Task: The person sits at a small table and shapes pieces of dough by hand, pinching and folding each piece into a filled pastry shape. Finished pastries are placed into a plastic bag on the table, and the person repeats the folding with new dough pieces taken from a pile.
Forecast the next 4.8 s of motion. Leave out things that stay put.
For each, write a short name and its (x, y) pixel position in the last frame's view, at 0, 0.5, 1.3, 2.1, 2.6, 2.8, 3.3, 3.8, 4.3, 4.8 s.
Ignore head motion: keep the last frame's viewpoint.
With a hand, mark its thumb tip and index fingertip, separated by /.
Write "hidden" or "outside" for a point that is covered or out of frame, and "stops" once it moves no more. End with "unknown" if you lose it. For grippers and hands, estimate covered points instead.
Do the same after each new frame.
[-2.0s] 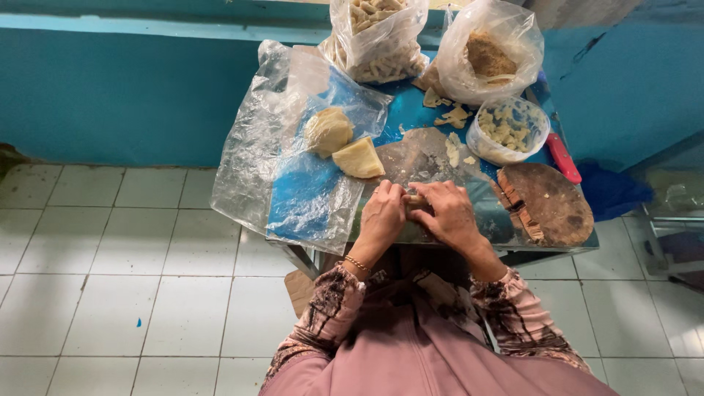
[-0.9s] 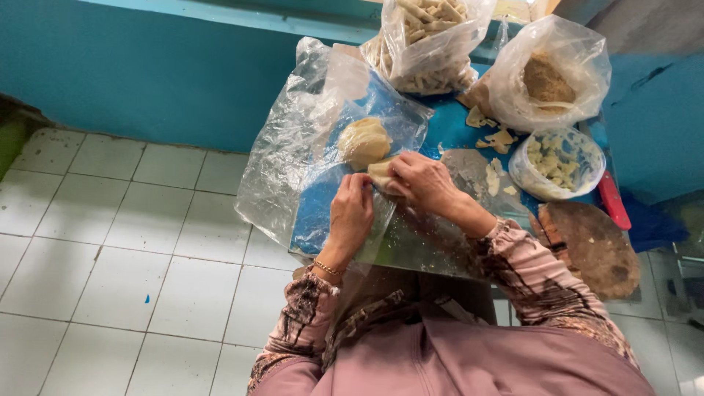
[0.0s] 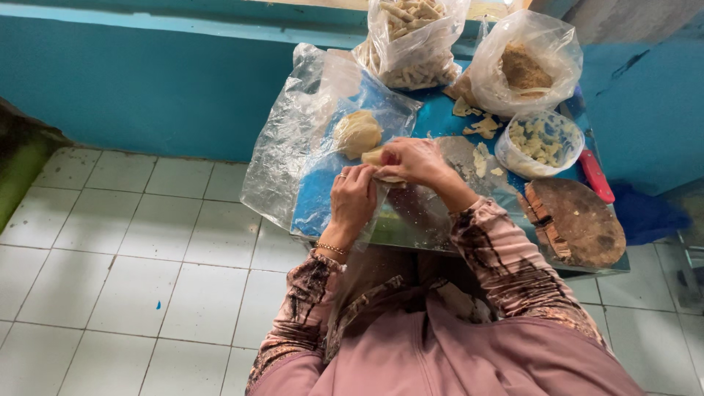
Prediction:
thin dough wrapper: (381, 166) (386, 163) (384, 165) (412, 142) (437, 203) stops
left hand: (371, 178)/(373, 169) (371, 180)/(375, 166) (371, 177)/(374, 162) (376, 181)/(380, 170) (415, 218)/(423, 204) (425, 224)/(431, 213) stops
right hand: (380, 174)/(390, 162) (387, 158)/(386, 152) (387, 163)/(390, 156) (424, 130)/(421, 134) (451, 227)/(440, 214) (470, 208)/(467, 194) (524, 172)/(531, 165) (459, 206)/(439, 192) (459, 209)/(437, 194) (452, 223)/(436, 204)

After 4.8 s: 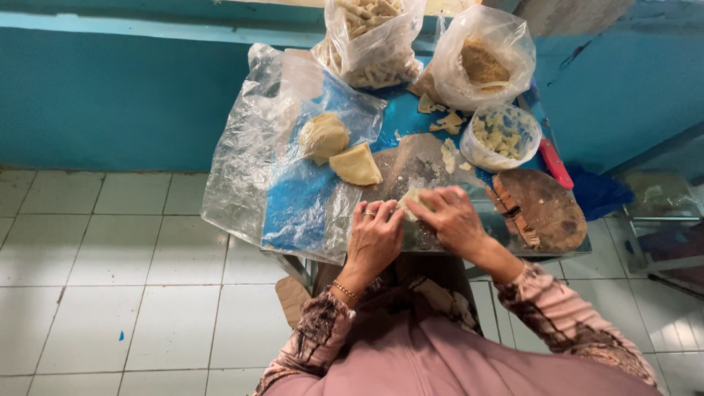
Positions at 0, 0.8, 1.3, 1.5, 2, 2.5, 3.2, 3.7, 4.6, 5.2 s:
small plastic spoon: (494, 85) (479, 88) (486, 80) (497, 77) (428, 186) (431, 200) (488, 77) (492, 83) stops
left hand: (399, 226)/(400, 212) (399, 233)/(400, 217) (397, 234)/(400, 216) (395, 229)/(399, 214) (393, 211)/(398, 199) (399, 220)/(411, 206) (396, 215)/(396, 200) (395, 210)/(391, 206) (404, 214)/(406, 206) (401, 197)/(402, 197)
right hand: (426, 220)/(409, 203) (487, 78)/(487, 75) (501, 67)/(501, 68) (513, 72)/(513, 75) (440, 183)/(441, 182) (434, 195)/(437, 193) (498, 67)/(504, 63) (423, 207)/(429, 200) (420, 211)/(419, 196) (411, 198)/(411, 192)

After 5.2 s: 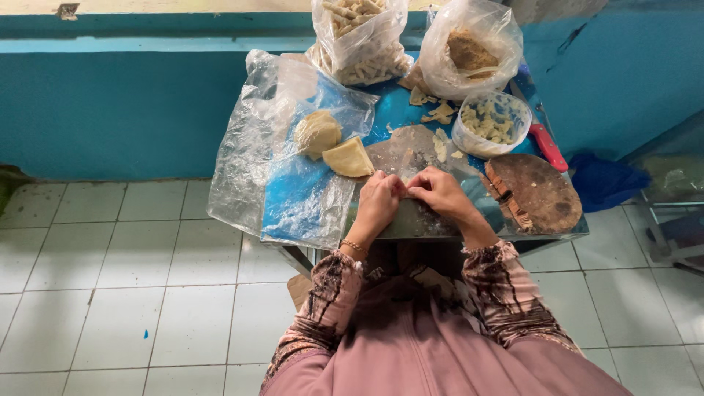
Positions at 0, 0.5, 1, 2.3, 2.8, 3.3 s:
thin dough wrapper: (406, 191) (405, 187) (403, 184) (398, 119) hidden hidden
left hand: (400, 190)/(401, 190) (402, 195)/(402, 192) (400, 180)/(399, 181) (375, 203)/(380, 191) (342, 188)/(336, 170) (348, 183)/(346, 164)
right hand: (410, 190)/(410, 184) (409, 188)/(410, 183) (408, 186)/(409, 182) (405, 121)/(402, 111) (357, 134)/(358, 128) (362, 160)/(361, 155)

